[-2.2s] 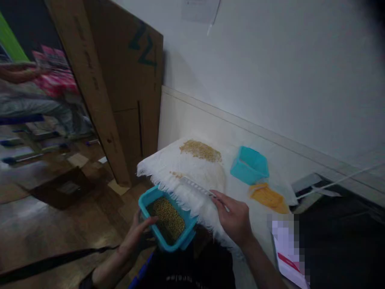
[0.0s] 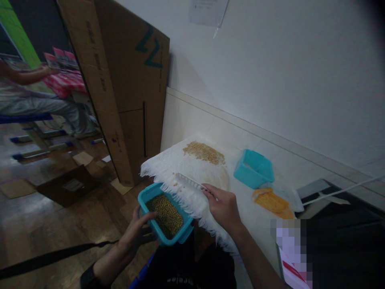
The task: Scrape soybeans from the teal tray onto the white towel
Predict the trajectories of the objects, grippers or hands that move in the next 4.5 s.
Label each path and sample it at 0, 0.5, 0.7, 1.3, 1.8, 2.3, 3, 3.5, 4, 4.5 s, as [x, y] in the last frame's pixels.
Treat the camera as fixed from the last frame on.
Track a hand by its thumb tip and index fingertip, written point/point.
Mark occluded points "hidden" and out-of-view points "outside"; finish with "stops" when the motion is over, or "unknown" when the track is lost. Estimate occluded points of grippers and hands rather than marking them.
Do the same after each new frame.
teal tub of soybeans: [165, 214] [164, 213] [165, 213] [165, 214] [165, 213] [166, 213] [162, 210] [161, 208] stops
white slotted scraper: [192, 185] [189, 193] [198, 184] [198, 185] [198, 185] [194, 187] [190, 172] [184, 171] [183, 169] [181, 170]
left hand: [157, 209]/[146, 202] [157, 208]/[144, 201] [157, 208]/[146, 201] [158, 209]/[146, 202] [157, 210]/[147, 202] [158, 209]/[147, 202] [154, 206]/[146, 201] [152, 203]/[144, 198] stops
right hand: [207, 190]/[197, 188] [203, 194]/[195, 191] [212, 189]/[204, 185] [212, 189]/[204, 186] [212, 190]/[204, 186] [209, 190]/[200, 187] [201, 177]/[195, 172] [193, 176]/[187, 172] [192, 174]/[186, 171] [190, 175]/[184, 172]

